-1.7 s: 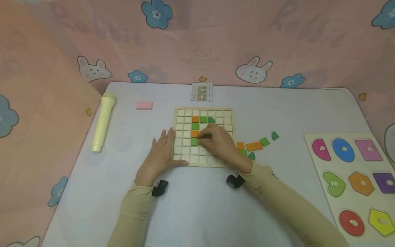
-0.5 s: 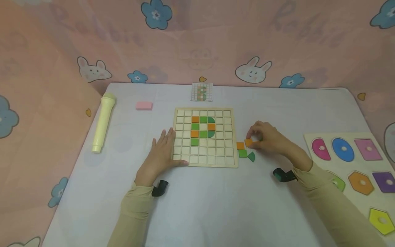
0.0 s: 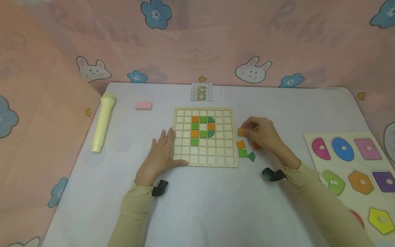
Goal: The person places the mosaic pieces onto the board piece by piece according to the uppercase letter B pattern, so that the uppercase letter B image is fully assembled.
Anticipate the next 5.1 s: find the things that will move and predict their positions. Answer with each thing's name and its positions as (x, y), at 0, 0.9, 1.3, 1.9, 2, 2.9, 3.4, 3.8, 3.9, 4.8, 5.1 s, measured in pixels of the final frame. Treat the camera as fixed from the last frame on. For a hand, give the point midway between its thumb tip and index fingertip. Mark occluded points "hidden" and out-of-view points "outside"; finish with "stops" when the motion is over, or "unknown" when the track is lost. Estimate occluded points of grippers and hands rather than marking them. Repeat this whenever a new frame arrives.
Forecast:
orange square tile: (242, 132) (203, 142) stops
orange square tile: (257, 146) (257, 146) (257, 146) hidden hidden (251, 142) (247, 141) stops
green square tile: (264, 141) (264, 141) (264, 141) hidden hidden (262, 139) (255, 143) (259, 146) stops
dark green quarter-circle tile: (275, 135) (275, 135) (275, 135) (275, 135) (275, 135) (275, 135) (275, 135) (275, 135) (274, 135) (231, 134) (218, 138)
right hand: (246, 131) (209, 140) (212, 140) (241, 137) (245, 138) (257, 142) (253, 142) (265, 137) (271, 135) (235, 135) (223, 139)

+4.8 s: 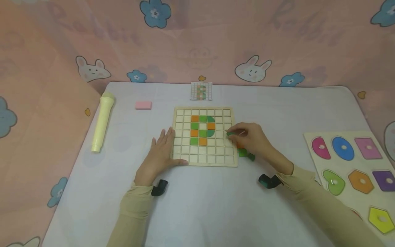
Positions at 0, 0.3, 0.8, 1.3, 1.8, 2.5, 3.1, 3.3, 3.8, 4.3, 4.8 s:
orange square tile: (248, 141) (248, 141) (248, 141) (248, 141) (248, 141) (249, 143) (224, 143) (212, 145) (195, 149) stops
dark green quarter-circle tile: (231, 134) (218, 138) (211, 142) stops
right hand: (234, 135) (223, 138) (215, 142) (231, 143) (250, 146) (252, 144) (228, 142) (217, 145) (202, 149) (202, 149) (228, 143)

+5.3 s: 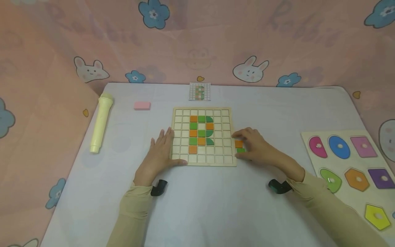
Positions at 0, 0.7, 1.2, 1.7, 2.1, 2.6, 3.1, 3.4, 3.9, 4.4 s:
orange square tile: (239, 144) (239, 144) (239, 144) (239, 144) (240, 146) (243, 150) (244, 152) (247, 150) (251, 146) hidden
green square tile: (241, 150) (241, 150) (241, 150) (241, 150) (241, 150) hidden hidden hidden (256, 146) (234, 141)
right hand: (239, 146) (242, 146) (242, 146) (242, 147) (242, 147) (243, 151) (245, 153) (246, 146) (255, 141) (237, 140)

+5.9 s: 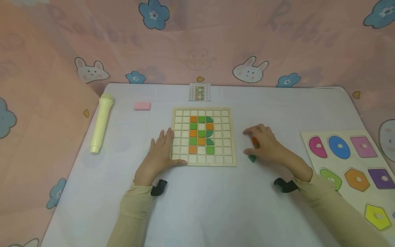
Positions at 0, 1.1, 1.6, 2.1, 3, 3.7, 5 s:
orange square tile: (255, 142) (255, 142) (255, 142) (255, 142) hidden (250, 144) (202, 158)
green square tile: hidden hidden (210, 149) (192, 156) stops
right hand: (248, 142) (251, 142) (218, 149) (198, 156) (237, 142) (255, 144) (207, 159)

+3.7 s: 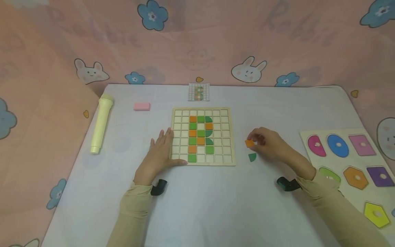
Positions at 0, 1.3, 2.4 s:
orange square tile: (249, 143) (201, 158) (200, 158)
right hand: (254, 144) (207, 159) unknown

